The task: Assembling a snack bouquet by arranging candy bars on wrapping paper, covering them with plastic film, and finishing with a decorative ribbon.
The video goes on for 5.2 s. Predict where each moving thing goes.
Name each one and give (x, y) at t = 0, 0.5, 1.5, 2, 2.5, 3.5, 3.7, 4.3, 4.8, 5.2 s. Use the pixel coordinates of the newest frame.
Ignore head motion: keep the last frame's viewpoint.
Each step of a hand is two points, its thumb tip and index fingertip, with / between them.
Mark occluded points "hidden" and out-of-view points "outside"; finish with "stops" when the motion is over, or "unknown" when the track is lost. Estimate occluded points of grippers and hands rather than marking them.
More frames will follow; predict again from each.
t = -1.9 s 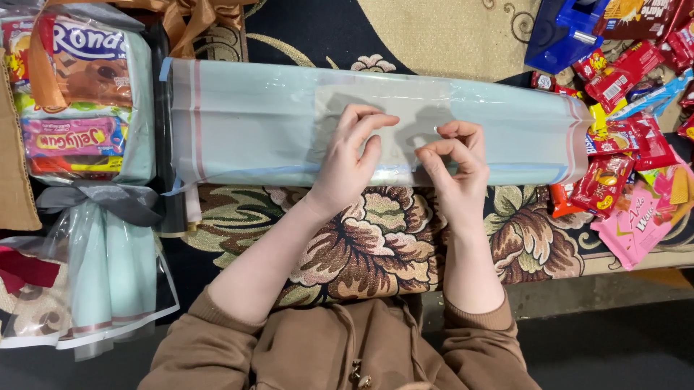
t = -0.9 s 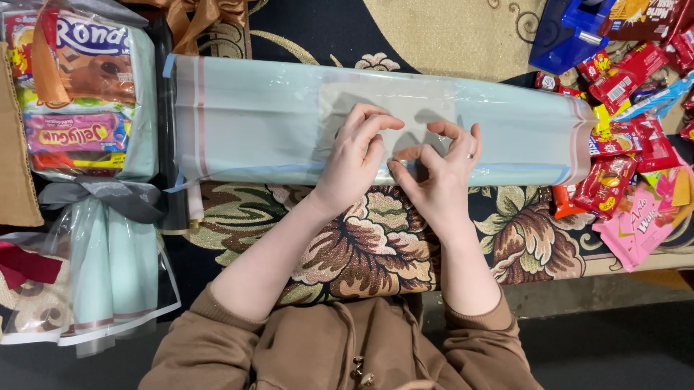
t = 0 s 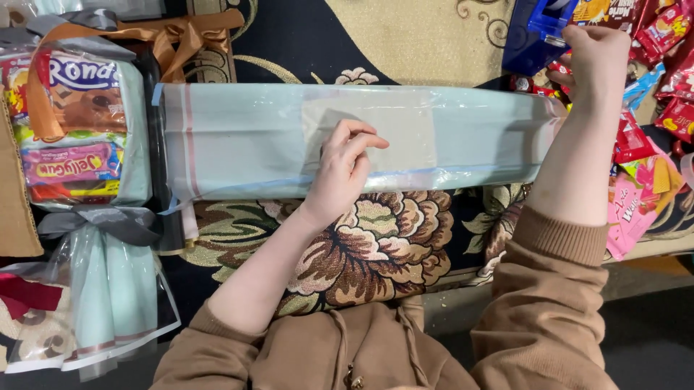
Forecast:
left hand: (361, 154)/(383, 148) (360, 157)/(383, 152) (351, 153)/(375, 143) (304, 135)/(320, 131) (308, 177)/(305, 175) (310, 179)/(309, 164) (313, 179)/(311, 173) stops
right hand: (568, 30)/(569, 30) (568, 44)/(574, 47) (573, 30)/(572, 33) (333, 178)/(354, 113) (340, 148)/(355, 115) (318, 176)/(325, 173) (316, 172)/(327, 173) (328, 163)/(331, 158) (332, 162)/(330, 162) (328, 171)/(329, 178)

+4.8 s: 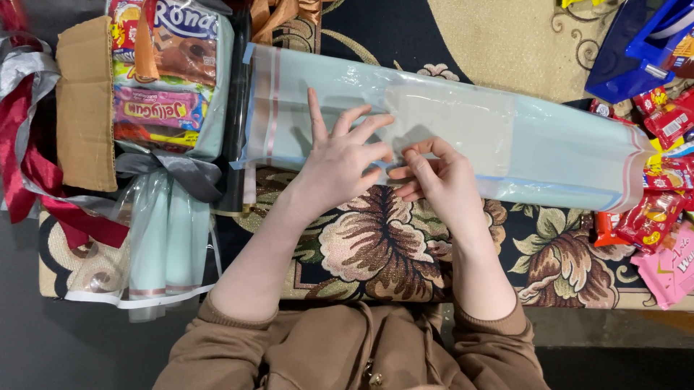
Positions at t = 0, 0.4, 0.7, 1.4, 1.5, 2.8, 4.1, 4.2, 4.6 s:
left hand: (379, 168)/(384, 162) (379, 168)/(383, 161) (380, 169)/(384, 155) (385, 157)/(377, 160) (383, 151)/(375, 158) (401, 156)/(391, 101) (369, 124)/(349, 101) (361, 129)/(373, 108) (411, 145)/(397, 92)
right hand: (407, 154)/(402, 153) (403, 161)/(400, 168) (418, 160)/(416, 162) (399, 160)/(408, 158) (393, 159)/(407, 159) (460, 125)/(506, 96) (529, 90)/(508, 74) (505, 96)/(486, 89) (521, 112)/(504, 103)

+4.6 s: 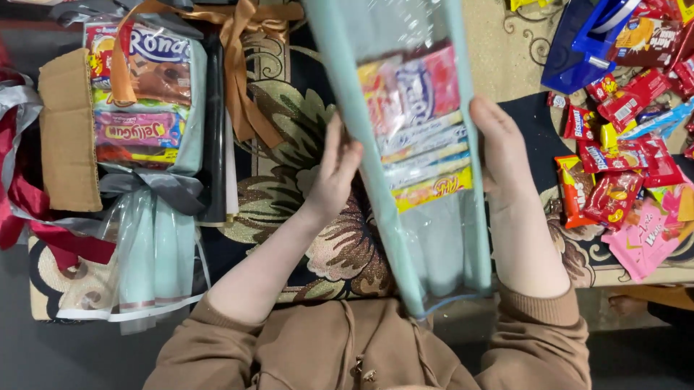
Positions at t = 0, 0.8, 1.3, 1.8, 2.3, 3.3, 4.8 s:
snack bouquet in mint paper and clear film: (418, 125) (450, 123) (449, 124) (449, 121) (450, 122) (452, 120) (453, 116)
bunch of copper satin ribbons: (232, 38) (232, 38) (232, 38) (232, 38) (232, 38) hidden (413, 73)
left hand: (372, 144)/(356, 97) (381, 157)/(397, 132) (383, 165)/(398, 138) (380, 166)/(387, 157) (377, 177)/(384, 167) (377, 184)/(390, 164) (424, 94)/(414, 88)
right hand: (475, 107)/(461, 100) (469, 178)/(494, 151) (445, 192)/(478, 162) (442, 193)/(449, 196) (434, 195)/(445, 193) (435, 203)/(435, 192) (422, 102)/(432, 79)

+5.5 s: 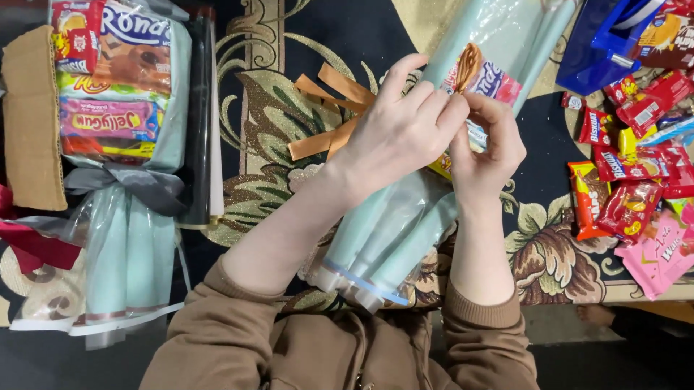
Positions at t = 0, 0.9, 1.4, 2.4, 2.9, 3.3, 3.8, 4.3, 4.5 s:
bunch of copper satin ribbons: (464, 78) (471, 101) (466, 103) (469, 105) (469, 96) (473, 98) (451, 117) (447, 132) (449, 135)
left hand: (451, 96)/(447, 107) (448, 87)/(447, 101) (445, 87)/(446, 94) (446, 90)/(447, 99) (451, 87)/(446, 114) (460, 94)/(457, 113) (444, 89)/(447, 88) (441, 116)/(449, 121) (439, 93)/(429, 114)
right hand: (458, 109)/(466, 101) (482, 105)/(484, 107) (490, 105)/(487, 108) (499, 101)/(493, 108) (481, 110)/(477, 111) (483, 109)/(479, 109) (490, 105)/(494, 95) (517, 102)/(520, 98) (516, 103)/(509, 91)

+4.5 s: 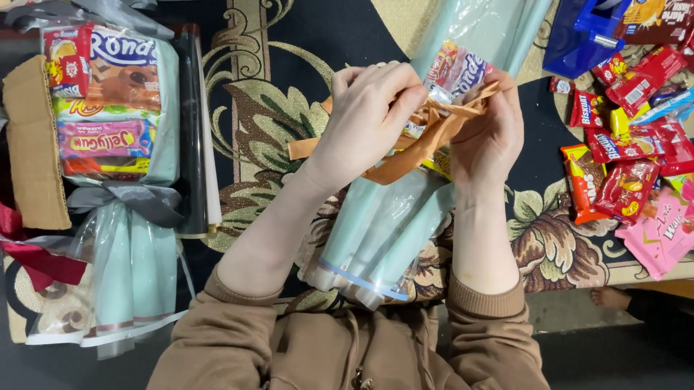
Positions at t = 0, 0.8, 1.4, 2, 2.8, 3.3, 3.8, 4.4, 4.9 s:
bunch of copper satin ribbons: (432, 128) (405, 121) (235, 42) (255, 66) stops
single copper satin ribbon: hidden (502, 134) (513, 139) (424, 149) (385, 141) (331, 99) (355, 112) (309, 172) (487, 174)
left hand: (416, 88)/(408, 109) (377, 85)/(414, 68) (134, 62)/(147, 52) (416, 133)/(427, 140) (391, 114)/(393, 65) (324, 109)/(318, 110) (343, 135)/(357, 115) (367, 188)/(376, 170) (333, 175)/(339, 168)
right hand: (496, 90)/(489, 79) (548, 92)/(540, 88) (662, 138)/(621, 145) (454, 137)/(452, 114) (420, 147)/(418, 134) (369, 267)/(336, 210) (336, 257)/(341, 231) (453, 174)/(456, 166) (519, 167)/(526, 167)

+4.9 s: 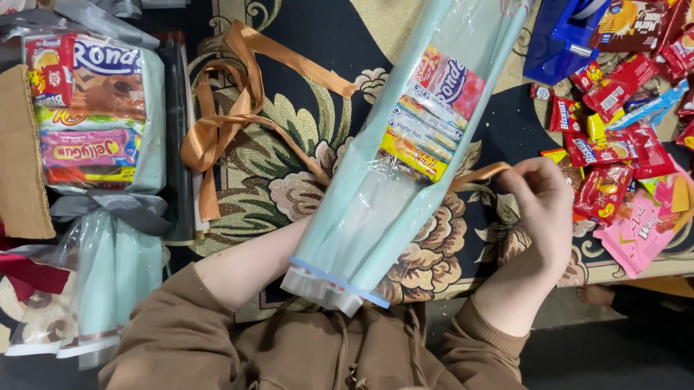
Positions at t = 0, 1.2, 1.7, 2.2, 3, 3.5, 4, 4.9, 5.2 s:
snack bouquet in mint paper and clear film: (429, 118) (442, 129) stops
single copper satin ribbon: (472, 179) (445, 213) (517, 202) (534, 207) (495, 202) (507, 199) (457, 175) (432, 197) (426, 190)
left hand: (322, 180)/(328, 173) (338, 175)/(327, 181) (310, 115)/(320, 124) (426, 141)/(449, 121) (494, 188)/(516, 160) (475, 186)/(489, 148) (448, 165)/(415, 184) (454, 178)/(461, 180) (433, 191)/(449, 183)
right hand: (502, 172)/(508, 172) (461, 199)/(435, 173) (690, 210)/(676, 226) (671, 223)/(642, 212) (489, 207)/(477, 200) (474, 172)/(469, 166) (532, 291)/(504, 236) (440, 185)/(443, 186) (455, 195)/(456, 181)

